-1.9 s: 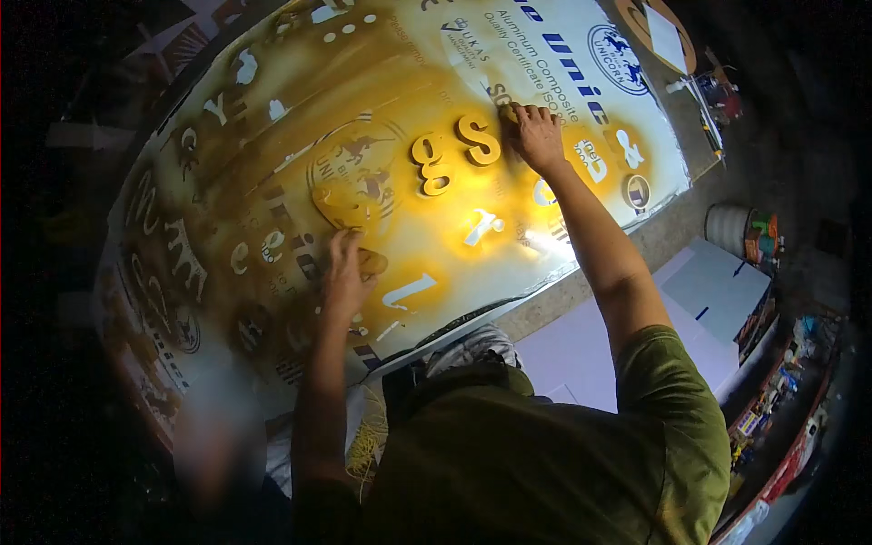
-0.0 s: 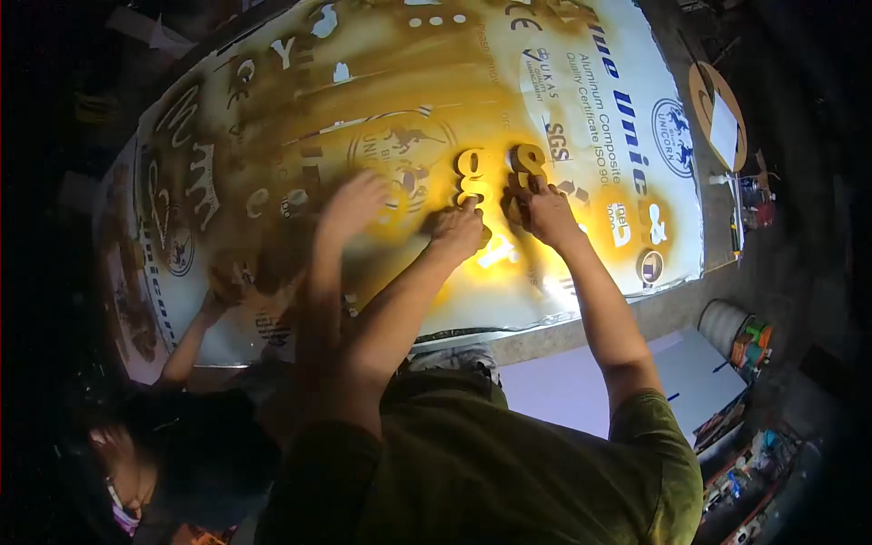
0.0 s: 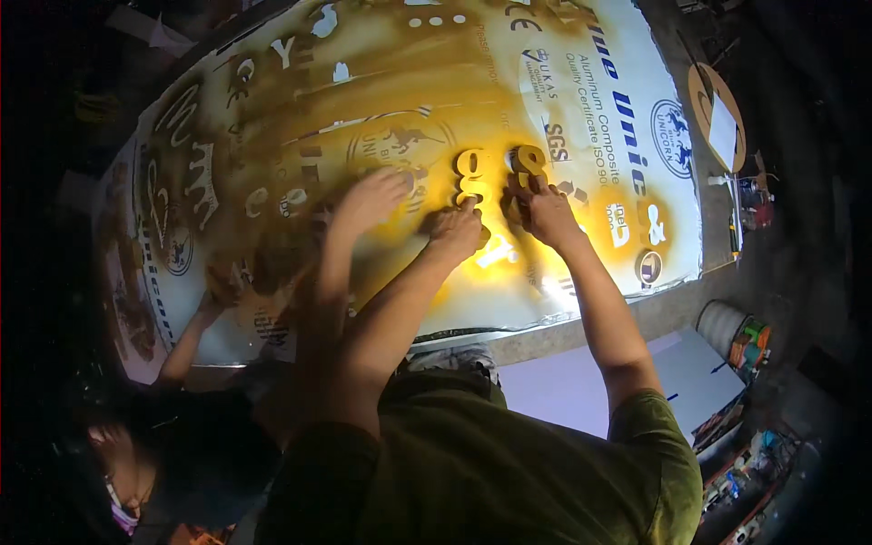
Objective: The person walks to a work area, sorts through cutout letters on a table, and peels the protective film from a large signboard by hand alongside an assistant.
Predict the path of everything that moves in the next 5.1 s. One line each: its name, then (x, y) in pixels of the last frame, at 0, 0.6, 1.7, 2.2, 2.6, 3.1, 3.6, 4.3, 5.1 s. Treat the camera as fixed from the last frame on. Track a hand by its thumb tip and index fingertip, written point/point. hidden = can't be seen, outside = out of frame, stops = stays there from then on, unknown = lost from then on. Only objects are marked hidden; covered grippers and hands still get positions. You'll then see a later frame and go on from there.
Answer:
gold cutout letter S: (519, 202) (571, 243) (332, 286) (257, 366) (212, 354) (179, 338) (164, 334) (144, 320) (120, 344)
gold cutout ampersand: (527, 166) (585, 201) (395, 335) (295, 411) (243, 397) (197, 368) (176, 366) (153, 352) (125, 369)
gold cutout letter g: (470, 178) (466, 174) (232, 371) (204, 416) (187, 415) (171, 411) (161, 383) (156, 357) (164, 359)
small gold cutout letter r: (481, 236) (473, 231) (277, 388) (242, 422) (220, 418) (198, 409) (182, 382) (179, 362) (156, 355)
left hand: (465, 245)/(474, 217) (462, 243)/(466, 207) (284, 404)/(253, 383) (247, 433)/(220, 422) (225, 430)/(202, 422) (202, 416)/(185, 411) (185, 388)/(170, 385) (180, 366)/(166, 358) (154, 357)/(150, 358)
right hand: (525, 214)/(517, 187) (571, 262)/(578, 224) (393, 344)/(367, 281) (278, 427)/(268, 371) (223, 408)/(214, 359) (195, 372)/(176, 349) (175, 372)/(160, 350) (151, 359)/(141, 334) (122, 373)/(118, 359)

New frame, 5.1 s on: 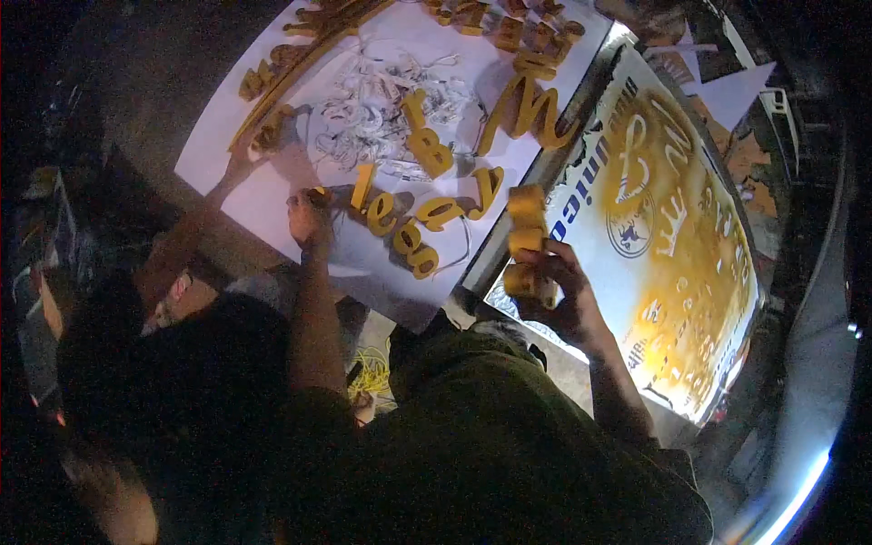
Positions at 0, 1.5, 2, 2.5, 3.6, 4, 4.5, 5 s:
gold cutout letter S: (527, 218) (319, 208) (348, 192) (449, 211) (614, 354) (609, 349) (611, 359) (616, 365)
gold cutout ampersand: (527, 277) (347, 146) (359, 145) stops
left hand: (325, 201)/(305, 192) (295, 201)/(310, 184) (337, 187)/(339, 168) (447, 211)/(440, 168) (594, 333)/(591, 280) (588, 319)/(605, 291) (593, 320)/(601, 301) (608, 318)/(627, 320)
right hand: (537, 287)/(538, 250) (353, 152)/(340, 139) (371, 159)/(371, 163) (489, 191)/(480, 192) (634, 352)/(632, 333) (626, 350)/(624, 338) (624, 359)/(622, 344) (641, 360)/(635, 353)

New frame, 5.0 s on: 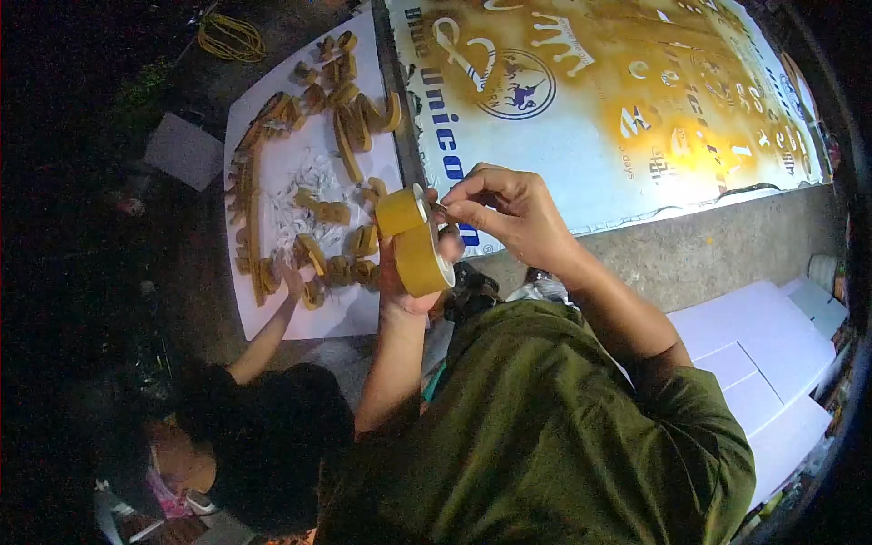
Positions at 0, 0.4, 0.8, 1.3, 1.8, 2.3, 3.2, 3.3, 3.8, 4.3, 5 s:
gold cutout letter S: (414, 241) (436, 243) (454, 249) (412, 261) (302, 303) (298, 286) (305, 291) (305, 291) hidden hidden hidden
left hand: (371, 218)/(424, 191) (391, 215)/(444, 194) (424, 232)/(445, 212) (411, 251)/(389, 232) (289, 294)/(299, 293) (286, 293)/(296, 286) (337, 234)/(324, 236) (376, 218)/(363, 215) (584, 211)/(583, 200) (693, 180)/(691, 172) (711, 173)/(707, 172)
right hand: (457, 205)/(455, 205) (458, 207)/(459, 212) (475, 189)/(472, 197) (551, 213)/(546, 205) (634, 294)/(632, 298) (636, 339)/(638, 346) (647, 355)/(646, 354) (643, 348)/(643, 346) (667, 337)/(666, 333) (689, 363)/(686, 360) (751, 349)/(748, 350)

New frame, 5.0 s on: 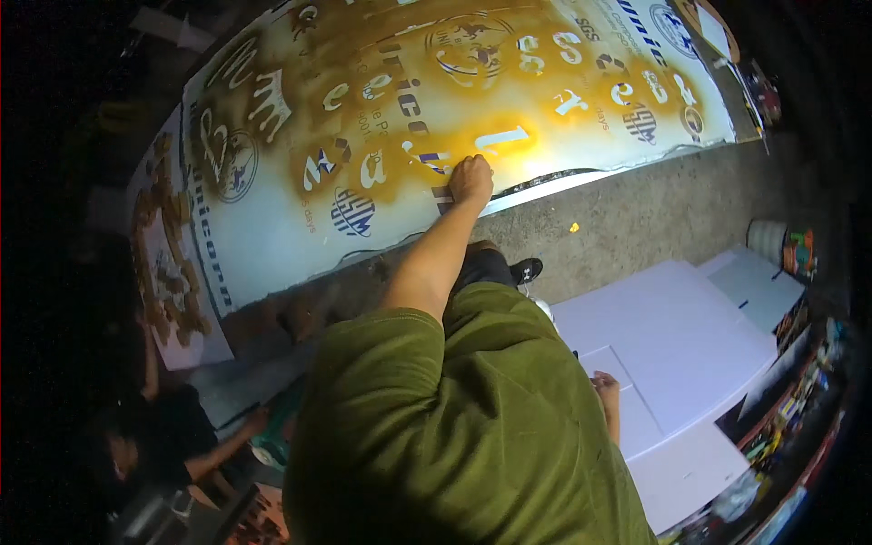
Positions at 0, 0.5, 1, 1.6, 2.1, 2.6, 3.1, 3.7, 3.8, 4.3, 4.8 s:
roll of masking tape: (692, 120) (692, 120) (692, 120) (691, 124) (686, 127) (710, 108) (730, 110) stops
printed protective film with gold overspray: (402, 102) (402, 102) (402, 102) (402, 102) (402, 102) (402, 102) (402, 102) (578, 27) (570, 28) (563, 26) (591, 35)
left hand: (489, 170)/(484, 170) (471, 237)/(466, 233) (528, 235)/(520, 239) (625, 219)/(621, 219) (666, 157)/(662, 154) (702, 159)/(695, 149) (718, 155)/(716, 135) (709, 139)/(709, 137) (709, 137)/(706, 133) (707, 145)/(700, 143) (711, 140)/(706, 143)
right hand: (595, 373)/(593, 372) (633, 318)/(629, 314) (685, 262)/(681, 258) (694, 148)/(692, 133) (689, 141)/(683, 139) (710, 128)/(706, 123) (727, 129)/(727, 123) (715, 144)/(714, 134) (711, 144)/(709, 132) stops

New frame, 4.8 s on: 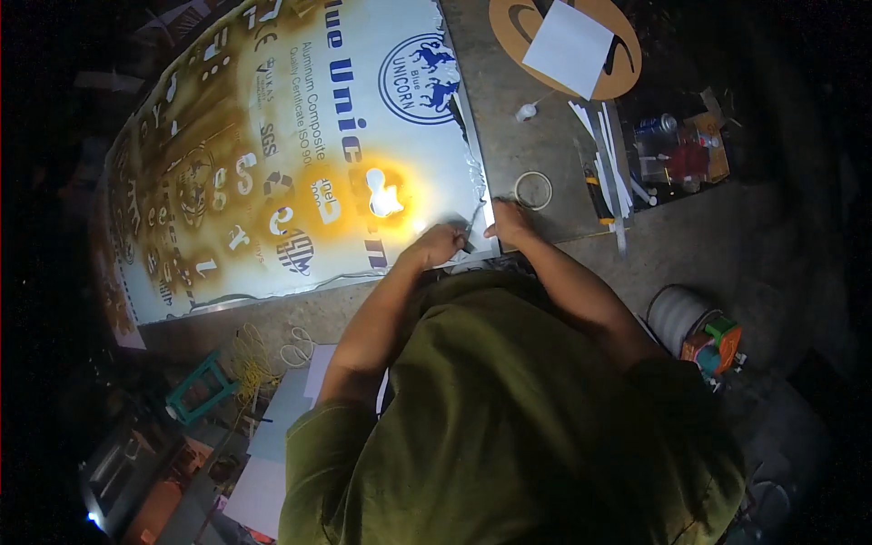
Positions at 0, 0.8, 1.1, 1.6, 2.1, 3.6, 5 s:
left hand: (463, 240)/(463, 239) (418, 243)/(415, 238) (454, 237)/(459, 224) (461, 236)/(460, 226) (446, 239)/(449, 232) (479, 215)/(461, 192) (424, 196)/(428, 186)
right hand: (487, 235)/(496, 212) (461, 231)/(473, 242) (461, 230)/(467, 242) (470, 232)/(478, 232) (493, 238)/(498, 213) (494, 220)/(496, 178) (486, 222)/(491, 170)

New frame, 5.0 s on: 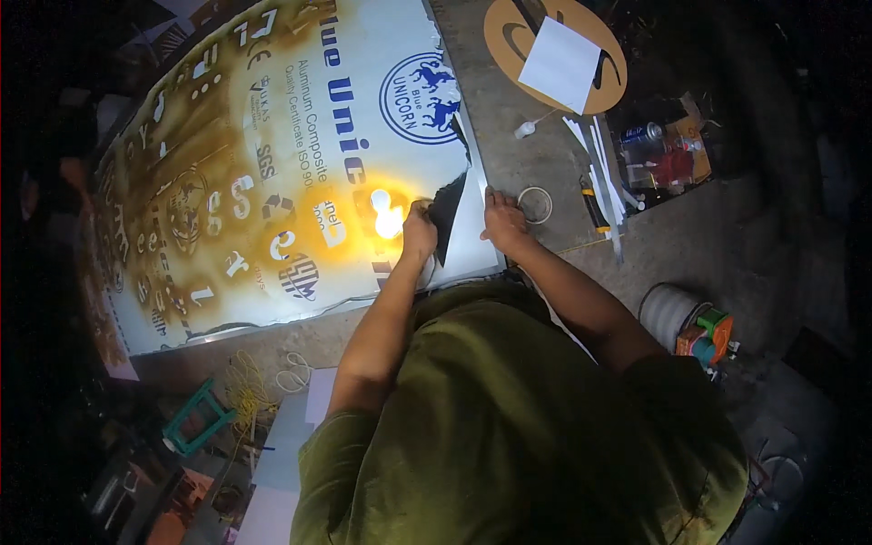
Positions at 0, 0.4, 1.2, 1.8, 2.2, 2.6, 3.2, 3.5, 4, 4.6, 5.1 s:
left hand: (426, 214)/(428, 205) (445, 206)/(449, 197) (461, 205)/(453, 208) (432, 211)/(430, 227) (417, 203)/(414, 210) (409, 218)/(377, 199) (371, 302)/(354, 288) (372, 299)/(356, 286) (377, 299)/(361, 281) (403, 255)/(381, 233) (448, 204)/(416, 183)
right hand: (487, 236)/(490, 185) (486, 233)/(486, 179) (485, 240)/(487, 181) (487, 240)/(489, 183) (472, 236)/(479, 192) (420, 261)/(444, 255) (437, 248)/(450, 251) (427, 247)/(437, 253) (401, 246)/(410, 262) (429, 244)/(435, 230) (481, 203)/(492, 174)

